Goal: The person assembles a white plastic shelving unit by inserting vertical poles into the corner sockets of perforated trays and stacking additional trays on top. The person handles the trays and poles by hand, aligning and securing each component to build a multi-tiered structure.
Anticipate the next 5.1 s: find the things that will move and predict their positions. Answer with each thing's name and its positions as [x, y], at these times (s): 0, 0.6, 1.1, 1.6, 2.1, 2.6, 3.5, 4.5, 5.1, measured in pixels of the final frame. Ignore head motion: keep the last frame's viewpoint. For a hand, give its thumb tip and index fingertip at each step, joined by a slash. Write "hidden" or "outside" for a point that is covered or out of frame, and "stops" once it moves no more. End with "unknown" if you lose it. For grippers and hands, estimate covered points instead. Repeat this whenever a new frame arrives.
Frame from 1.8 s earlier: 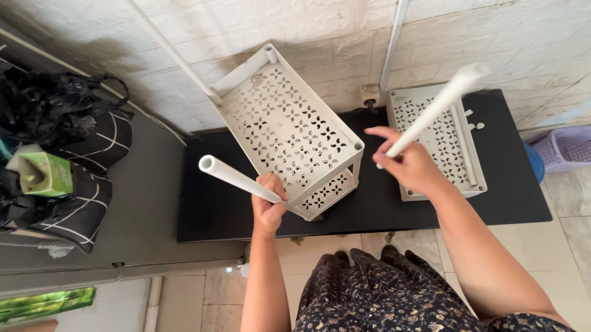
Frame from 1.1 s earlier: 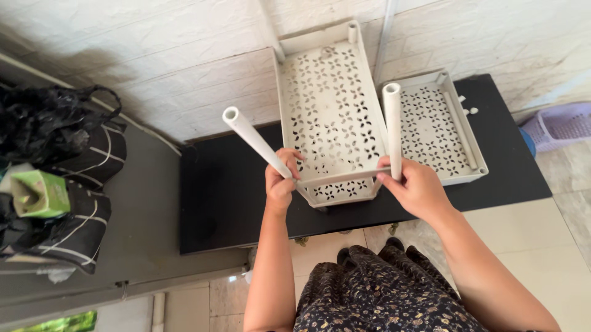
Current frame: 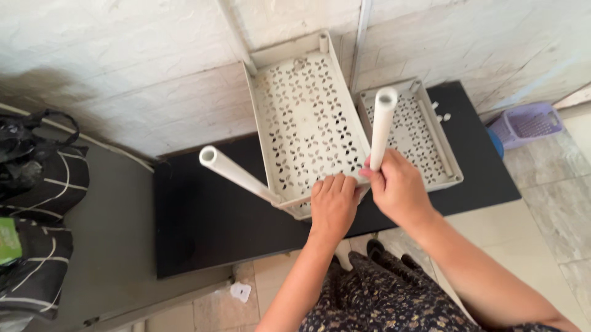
white plastic shelving unit: [307, 127] [309, 128] [308, 127] [307, 131] [304, 129] [291, 137] [295, 136] [312, 136] [302, 138]
white plastic pole: [380, 136] [411, 144] [399, 141] [396, 141] [390, 145] [312, 186] [174, 184] [167, 162] [154, 171]
white plastic pole: [434, 136] [434, 136] [434, 136] [434, 136] [434, 136] [434, 136] [434, 136] [434, 136] [418, 140]
left hand: [361, 189]/[352, 188] [359, 190]/[353, 193] [357, 190]/[350, 195] [356, 191]/[349, 196] [359, 191]/[356, 189] [327, 218]/[315, 210] [301, 182]/[297, 169] [353, 177]/[348, 156] [354, 172]/[345, 153]
right hand: [363, 167]/[370, 164] [383, 164]/[377, 173] [377, 166]/[377, 178] [375, 171]/[381, 180] [360, 157]/[359, 176] [348, 157]/[336, 143] [335, 168]/[336, 152] [431, 169]/[436, 160] [422, 169]/[430, 163]

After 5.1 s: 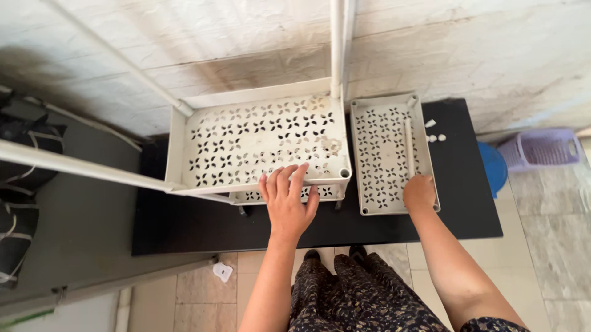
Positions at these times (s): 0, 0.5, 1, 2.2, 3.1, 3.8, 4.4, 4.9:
white plastic pole: [78, 167] [84, 160] [91, 159] [96, 165] stops
white plastic pole: [410, 152] [480, 138] [428, 113] [382, 133] [376, 124] [377, 137] [351, 127] [351, 127]
white perforated tray: [392, 154] [392, 154] [392, 154] [392, 154] [392, 154] [392, 154] [401, 159] [412, 156]
left hand: [313, 184]/[304, 164] [317, 183]/[308, 162] [312, 183]/[308, 168] [344, 182]/[334, 181] [344, 180]/[332, 179] [342, 187]/[331, 181] [374, 239]/[382, 230] [390, 218]/[395, 206]
right hand: [411, 183]/[420, 178] [419, 152]/[418, 151] [360, 154]/[364, 148] [357, 149]/[359, 160] [372, 150]/[361, 162] [368, 160]/[356, 167] [390, 220]/[391, 205] [414, 217]/[406, 212]

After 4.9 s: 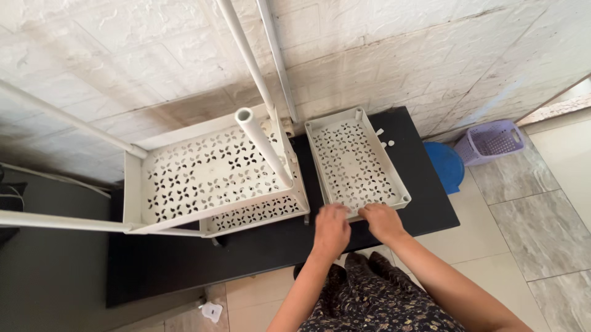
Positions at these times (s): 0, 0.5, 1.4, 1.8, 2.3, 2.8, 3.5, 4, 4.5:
white plastic pole: [267, 149] [267, 149] [267, 149] [267, 149] [267, 149] [267, 149] [267, 149] [267, 149] [251, 148]
white perforated tray: [356, 163] [366, 167] [424, 135] [406, 144] [158, 189] [23, 132] [57, 114] [26, 105] [24, 102]
left hand: [345, 223]/[347, 211] [345, 199]/[339, 195] [389, 225]/[379, 190] [318, 233]/[292, 218] [175, 265]/[197, 260] [56, 195]/[43, 165] [78, 170]/[73, 131] [163, 134]/[140, 98] [150, 119]/[124, 81]
right hand: [370, 218]/[362, 215] [390, 221]/[381, 219] [382, 227]/[391, 223] [382, 248]/[382, 256] [299, 263]/[277, 281] [188, 175]/[151, 166] [215, 158]/[201, 133] [189, 157]/[196, 98] [235, 127]/[235, 110]

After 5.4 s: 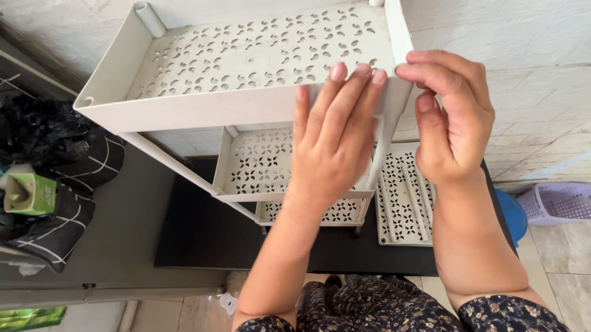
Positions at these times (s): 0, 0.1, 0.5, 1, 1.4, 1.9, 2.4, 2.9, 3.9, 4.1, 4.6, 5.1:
white plastic shelving unit: [288, 166] [288, 166] [288, 166] [288, 166] [288, 166] [247, 173] [210, 169] [136, 161] [214, 163] [235, 165] [263, 177] [255, 215]
white plastic pole: [169, 161] [169, 161] [169, 161] [169, 161] [163, 151] [156, 139] [161, 143] [160, 145] [158, 151] [163, 154] [155, 161] [117, 144]
white plastic pole: [383, 148] [383, 148] [383, 148] [383, 148] [383, 148] [383, 148] [383, 148] [383, 148] [394, 157] [396, 159] [348, 179] [303, 197]
white perforated tray: [254, 57] [254, 58] [258, 56] [251, 57] [202, 57] [138, 64] [145, 69] [138, 68] [242, 57] [256, 56] [250, 53] [208, 74]
left hand: [363, 110]/[375, 72] [374, 111]/[378, 75] [379, 118]/[386, 81] [307, 119]/[284, 75] [174, 151]/[142, 126] [147, 138]/[130, 121] [153, 136]/[139, 121] [111, 114]/[109, 92] [232, 135]/[229, 94] [304, 135]/[314, 88] [368, 131]/[377, 82] [234, 160]/[243, 146]
right hand: [426, 92]/[405, 71] [427, 91]/[407, 73] [423, 102]/[417, 76] [335, 133]/[331, 83] [195, 124]/[164, 87] [127, 114]/[77, 93] [141, 118]/[98, 96] [135, 132]/[104, 99] [321, 113]/[315, 72] [385, 118]/[387, 74] [392, 124]/[394, 83] [318, 142]/[321, 92]

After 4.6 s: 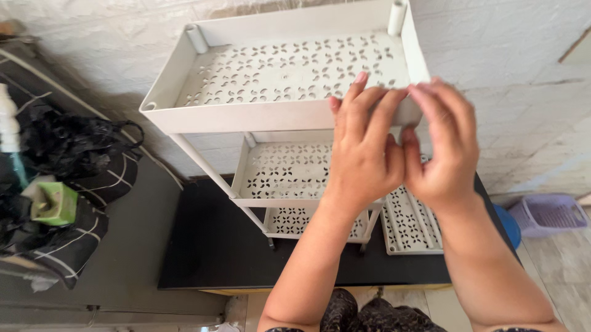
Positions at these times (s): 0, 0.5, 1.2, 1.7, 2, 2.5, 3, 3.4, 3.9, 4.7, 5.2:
white plastic shelving unit: [305, 173] [300, 205] [263, 226] [262, 203] [253, 203] [258, 196] [268, 187] [264, 176] [295, 170] [264, 178] [261, 181]
white plastic pole: [202, 166] [170, 154] hidden hidden hidden hidden hidden hidden [315, 120] [248, 133] [248, 133]
white plastic pole: [364, 185] [321, 204] [271, 200] [233, 197] [209, 195] [186, 173] hidden hidden hidden hidden hidden
white perforated tray: [291, 72] [259, 89] [241, 104] [243, 85] [242, 83] [246, 78] [265, 82] [245, 81] [277, 76] [237, 74] [233, 77]
left hand: [390, 133]/[398, 91] [279, 160]/[288, 147] [222, 182]/[213, 167] [217, 143]/[207, 119] [329, 163]/[302, 132] [273, 186]/[262, 152] [202, 189]/[193, 170] [187, 184]/[174, 162] [187, 165]/[173, 145] [199, 173]/[212, 163] [201, 168]/[216, 161]
right hand: [410, 126]/[414, 90] [346, 145]/[353, 100] [273, 196]/[273, 163] [290, 177]/[297, 120] [333, 139]/[311, 108] [285, 145]/[273, 136] [224, 161]/[193, 154] [285, 192]/[273, 181] [308, 209]/[303, 211] [186, 147]/[142, 122] [196, 150]/[151, 129]

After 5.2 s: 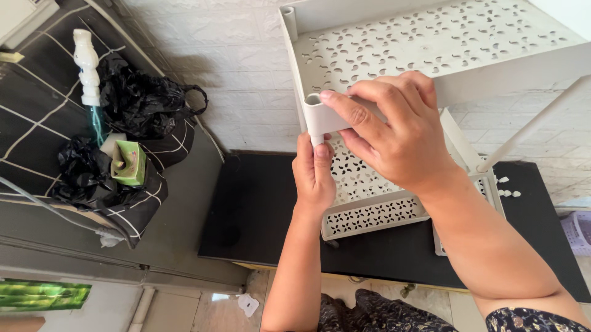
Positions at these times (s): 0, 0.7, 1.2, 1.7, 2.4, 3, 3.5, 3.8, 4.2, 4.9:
white plastic shelving unit: [392, 166] [396, 165] [396, 159] [404, 162] [441, 157] [459, 144] [441, 151] [408, 157] [401, 154] [402, 155]
white plastic pole: [442, 114] [442, 114] [460, 109] hidden hidden hidden [500, 124] [494, 119] hidden hidden
white plastic pole: hidden hidden hidden [359, 117] [405, 108] [381, 110] [362, 112] [351, 113] hidden hidden
white perforated tray: [434, 51] [440, 49] [427, 53] [429, 57] [468, 49] [465, 39] [455, 44] [445, 45] [446, 41] [441, 46]
left hand: [322, 144]/[329, 138] [320, 148]/[323, 132] [314, 135]/[313, 132] [290, 112]/[291, 107] [580, 105]/outside [588, 110]/outside [427, 105]/[446, 65] [321, 108]/[273, 80] [325, 96]/[307, 56] [324, 100]/[310, 68]
right hand: [340, 125]/[326, 97] [332, 140]/[305, 106] [486, 89]/[513, 54] [478, 105]/[494, 77] [545, 136]/[549, 122] outside [568, 113]/outside [560, 98]/outside [446, 102]/[463, 60] [409, 107]/[421, 65]

